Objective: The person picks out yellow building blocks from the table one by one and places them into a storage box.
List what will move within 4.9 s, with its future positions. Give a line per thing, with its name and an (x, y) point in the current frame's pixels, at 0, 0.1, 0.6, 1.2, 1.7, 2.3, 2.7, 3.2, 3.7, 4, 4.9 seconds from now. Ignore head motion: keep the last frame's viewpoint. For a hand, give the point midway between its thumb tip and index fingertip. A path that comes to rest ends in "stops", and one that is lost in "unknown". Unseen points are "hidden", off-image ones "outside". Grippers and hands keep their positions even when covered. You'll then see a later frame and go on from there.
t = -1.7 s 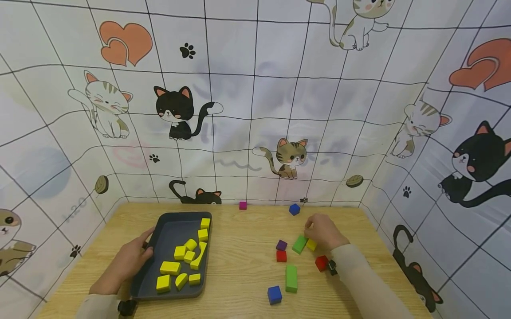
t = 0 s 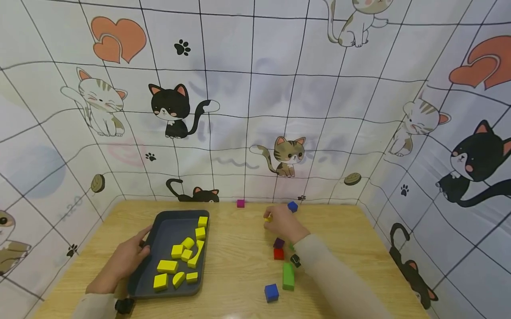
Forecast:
yellow cube block: (268, 218) (262, 218) (229, 220) (192, 223) (189, 232) stops
right hand: (268, 223) (262, 222) (228, 224) (192, 227) (188, 227) (212, 226) (245, 227) (286, 231) (305, 237) (307, 241) (309, 242)

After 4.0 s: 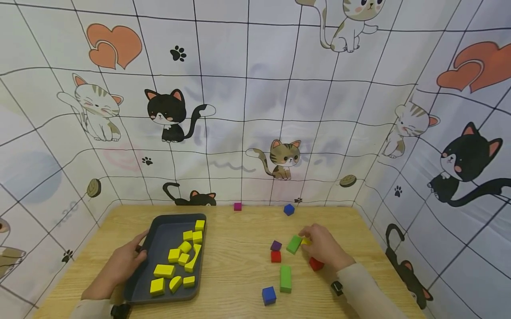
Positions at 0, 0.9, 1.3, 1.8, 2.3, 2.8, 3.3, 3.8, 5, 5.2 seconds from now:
yellow rectangular block: (306, 241) (306, 241) (306, 238) (295, 233) (269, 229) (238, 232) (210, 233) (184, 235) (169, 240) (170, 240)
right hand: (304, 243) (305, 244) (305, 241) (295, 235) (269, 232) (237, 234) (209, 235) (184, 238) (171, 240) (172, 242)

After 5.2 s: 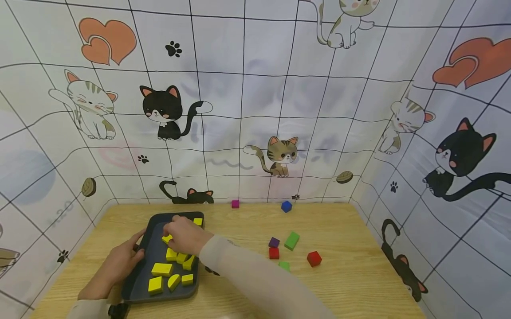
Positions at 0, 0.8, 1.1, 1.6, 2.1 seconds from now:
right hand: (169, 240) (189, 241) (203, 237) (237, 231) (275, 230)

